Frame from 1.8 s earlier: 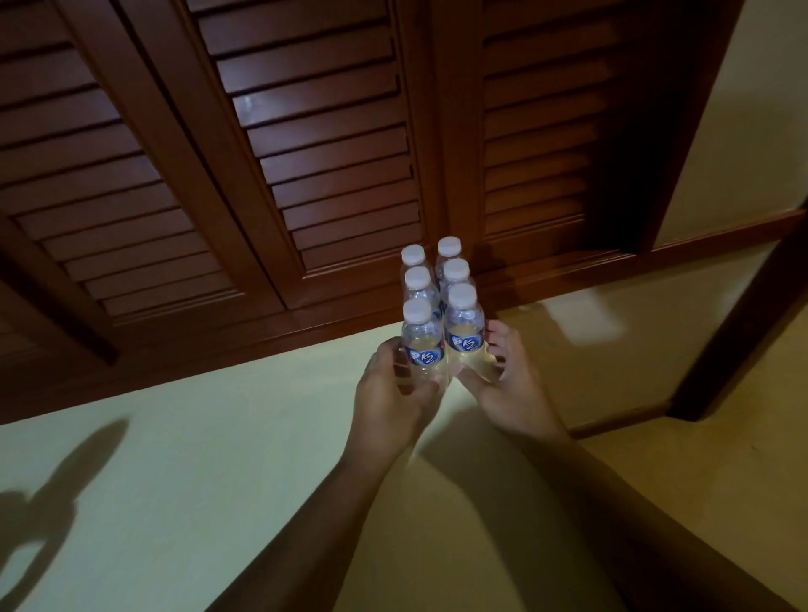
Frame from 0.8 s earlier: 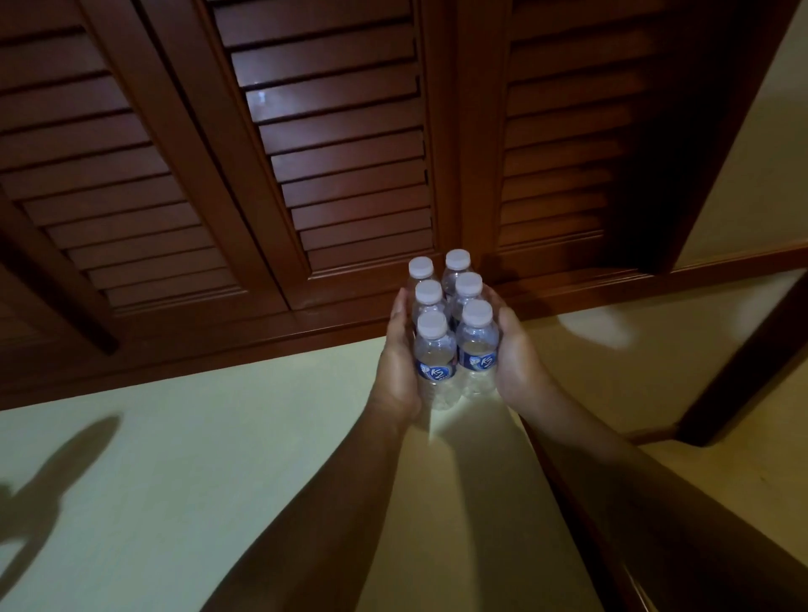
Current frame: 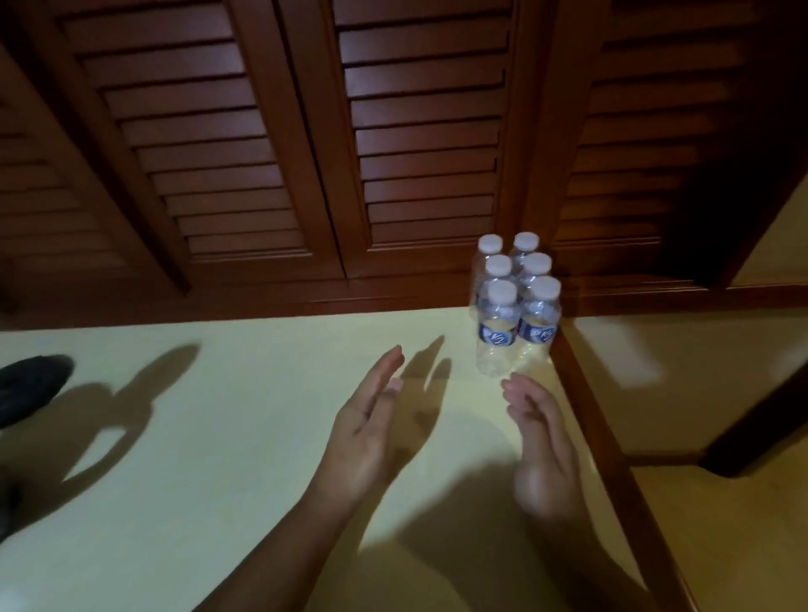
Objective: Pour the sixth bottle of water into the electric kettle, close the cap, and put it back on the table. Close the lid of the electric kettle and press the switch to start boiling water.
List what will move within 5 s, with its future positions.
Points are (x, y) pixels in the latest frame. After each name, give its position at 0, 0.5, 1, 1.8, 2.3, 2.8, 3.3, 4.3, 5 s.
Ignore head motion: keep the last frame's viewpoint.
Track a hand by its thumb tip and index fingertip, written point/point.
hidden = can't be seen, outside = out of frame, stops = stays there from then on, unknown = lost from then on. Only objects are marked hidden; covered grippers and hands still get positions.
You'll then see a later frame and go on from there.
left hand: (395, 378)/(401, 347) (46, 594)/(58, 524) outside outside outside outside outside outside outside
right hand: (522, 403)/(510, 375) (128, 562)/(115, 517) outside outside outside outside outside outside outside

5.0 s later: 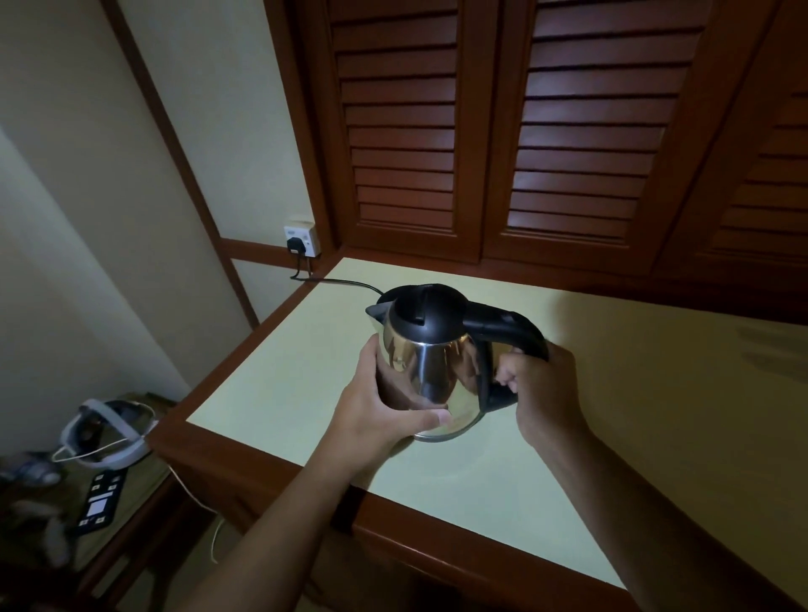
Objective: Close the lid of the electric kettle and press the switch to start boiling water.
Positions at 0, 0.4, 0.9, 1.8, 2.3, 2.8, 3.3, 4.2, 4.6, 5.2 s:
stainless steel electric kettle: (429, 363) (401, 292) (398, 264) (406, 259) (409, 259) (404, 263) (405, 270) stops
left hand: (451, 419)/(402, 336) (409, 334)/(378, 264) (396, 298)/(383, 241) (403, 289)/(387, 238) (405, 285)/(388, 241) (406, 290)/(385, 237) (406, 297)/(385, 244) (391, 309)/(390, 273) (389, 312)/(382, 269) (390, 318)/(379, 273)
right hand: (502, 378)/(507, 373) (460, 300)/(465, 297) (446, 274)/(434, 258) (454, 268)/(453, 255) (457, 266)/(458, 255) (457, 268)/(455, 253) (459, 275)/(455, 257) (434, 304)/(441, 282) (434, 306)/(452, 274) (436, 300)/(456, 273)

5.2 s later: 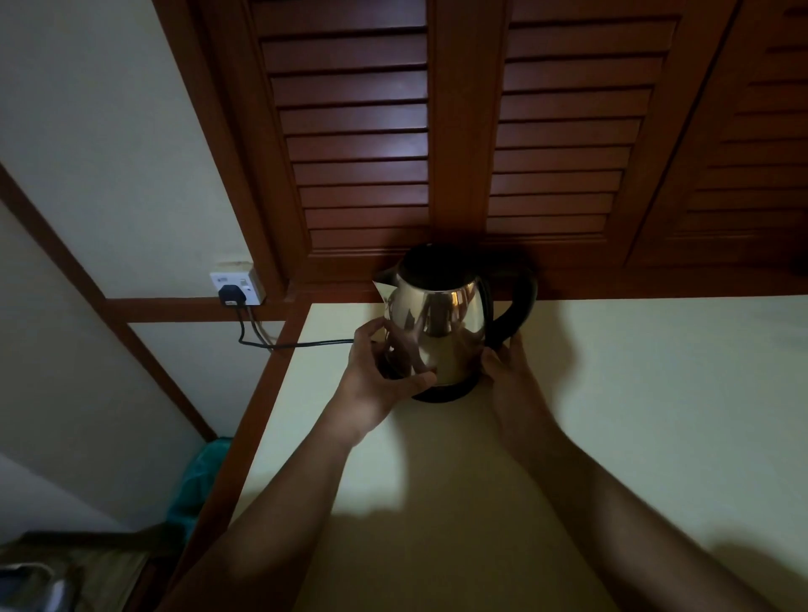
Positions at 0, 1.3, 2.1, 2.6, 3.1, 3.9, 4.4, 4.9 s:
left hand: (427, 385)/(398, 329) (404, 372)/(391, 328) (357, 348)/(367, 345) (380, 353)/(388, 320) (407, 285)/(377, 254) (422, 289)/(375, 244) (432, 311)/(380, 262) (430, 317)/(399, 281)
right hand: (483, 352)/(497, 312) (453, 378)/(470, 343) (373, 405)/(379, 361) (440, 382)/(442, 359) (450, 287)/(458, 240) (428, 289)/(428, 247) (471, 287)/(491, 239) (469, 290)/(492, 244)

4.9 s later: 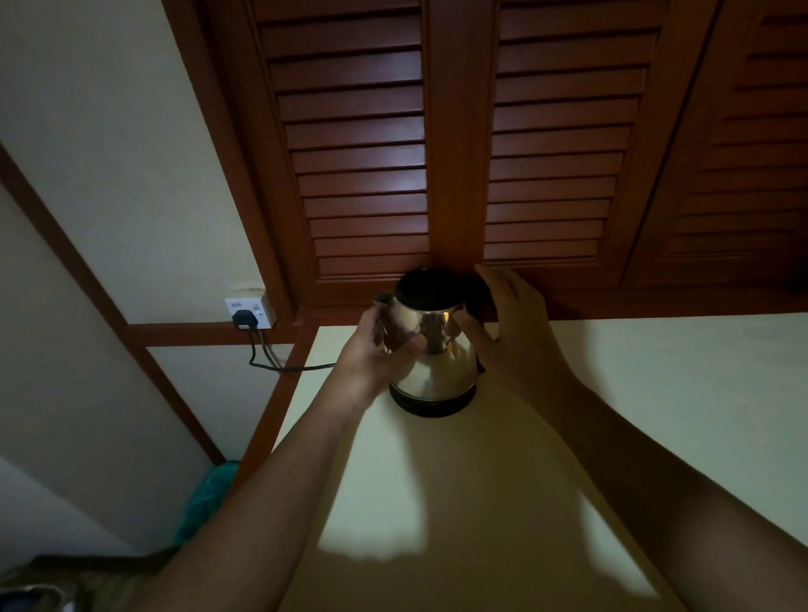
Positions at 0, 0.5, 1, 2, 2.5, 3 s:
left hand: (426, 336)/(399, 304) (424, 389)/(414, 355) (423, 391)/(410, 373) (410, 393)/(404, 349) (410, 391)/(409, 349) (407, 412)/(402, 355)
right hand: (460, 312)/(482, 269) (460, 390)/(473, 353) (458, 399)/(474, 356) (487, 310)/(501, 274) (485, 339)/(501, 293) (467, 425)/(475, 383)

